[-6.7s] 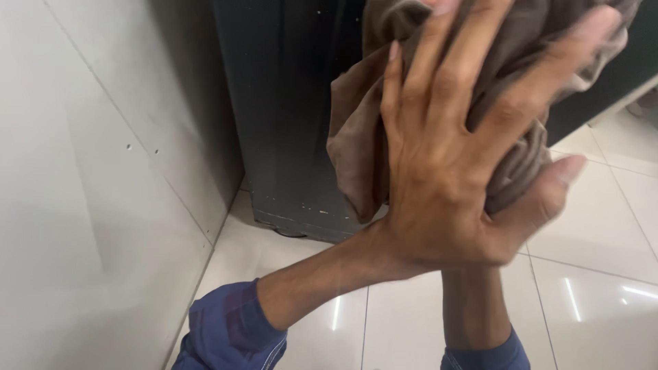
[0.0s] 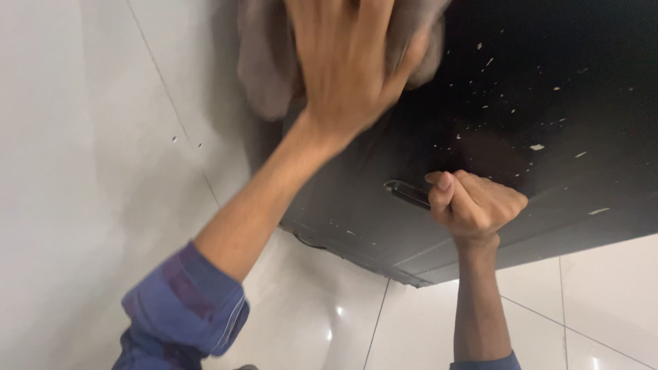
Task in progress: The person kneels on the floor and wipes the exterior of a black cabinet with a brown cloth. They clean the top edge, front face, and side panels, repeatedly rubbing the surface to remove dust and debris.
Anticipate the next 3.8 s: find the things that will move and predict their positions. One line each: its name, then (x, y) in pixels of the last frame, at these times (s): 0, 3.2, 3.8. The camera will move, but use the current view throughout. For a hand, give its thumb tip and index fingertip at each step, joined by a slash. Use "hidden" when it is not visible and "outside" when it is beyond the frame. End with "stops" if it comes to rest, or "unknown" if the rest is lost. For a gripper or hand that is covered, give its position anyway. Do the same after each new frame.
brown cloth: (334, 36) (573, 31) (584, 52)
left hand: (413, 29)/outside outside outside
right hand: (450, 167)/(435, 184) (617, 196)/(546, 197) outside/(610, 218)

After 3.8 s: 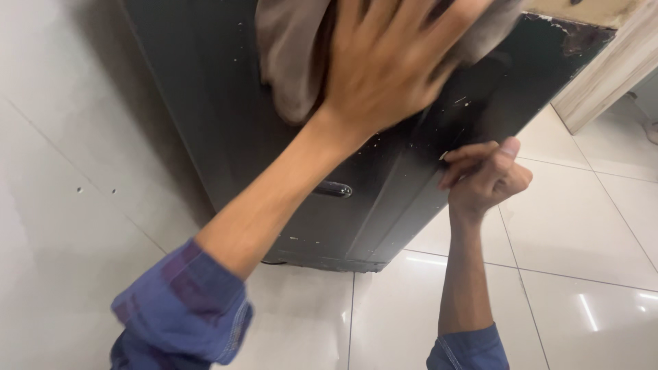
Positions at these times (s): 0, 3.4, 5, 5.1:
brown cloth: (365, 36) hidden (298, 72) (310, 101)
right hand: (519, 150)/(455, 164) (303, 173)/(309, 189) (428, 156)/(395, 167) (432, 168)/(392, 168)

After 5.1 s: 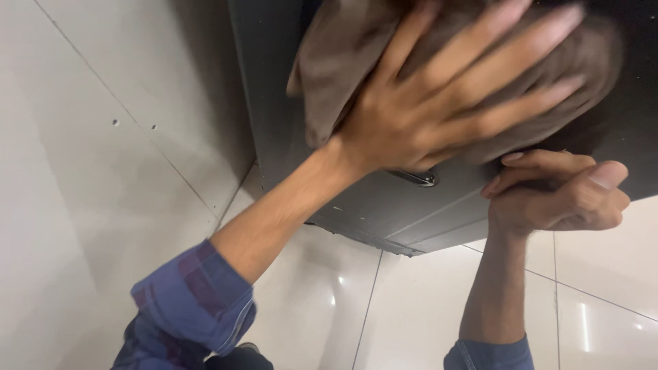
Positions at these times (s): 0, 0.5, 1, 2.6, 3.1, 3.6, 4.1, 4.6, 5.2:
brown cloth: (452, 72) (410, 70) outside (436, 132) (483, 136) (531, 141) (582, 145) outside (614, 61)
left hand: (491, 107)/(541, 97) (432, 93)/(493, 86) outside outside outside (477, 13)/outside (503, 48)/outside (523, 80)/outside (475, 7)/outside
right hand: (604, 193)/(515, 173) (638, 135)/(545, 117) (578, 273)/outside (373, 141)/(393, 102) unknown

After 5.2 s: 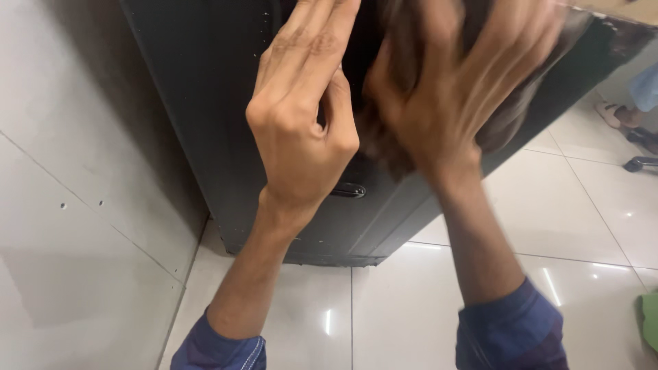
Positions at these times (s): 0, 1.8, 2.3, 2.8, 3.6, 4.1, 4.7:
brown cloth: (463, 77) hidden (327, 150) (311, 90) (413, 70) (386, 141) (244, 50)
left hand: (331, 63)/(350, 7) (236, 51)/outside (200, 61)/outside (166, 55)/outside (226, 65)/outside (150, 27)/(171, 59) (69, 33)/(71, 24)

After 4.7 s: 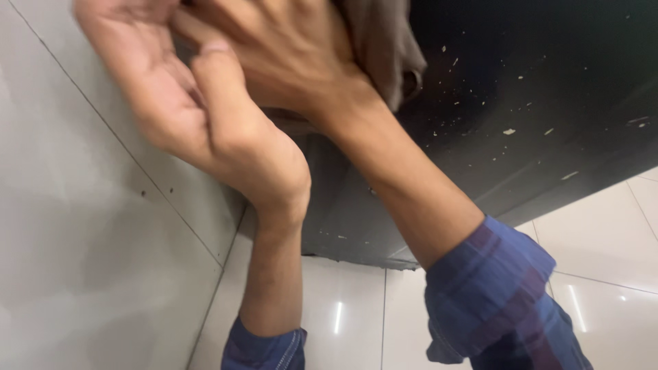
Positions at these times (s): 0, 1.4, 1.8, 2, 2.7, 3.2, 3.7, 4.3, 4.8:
brown cloth: (334, 51) (403, 82) (553, 118) (493, 99) (522, 127) (470, 103) (385, 99) (442, 112) (391, 117)
left hand: (193, 37)/(201, 29) (237, 63)/(248, 64) (288, 90)/(299, 94) (291, 86)/(302, 92) (283, 81)/(294, 93) (273, 73)/(280, 84) (254, 69)/(262, 83) (258, 64)/(266, 83) (251, 70)/(259, 92)
right hand: (194, 46)/(184, 8) (330, 77)/(293, 44) (481, 125)/(475, 88) (421, 100)/(401, 57) (456, 143)/(448, 112) (402, 104)/(383, 68) (313, 117)/(293, 91) (381, 126)/(364, 101) (338, 151)/(325, 125)

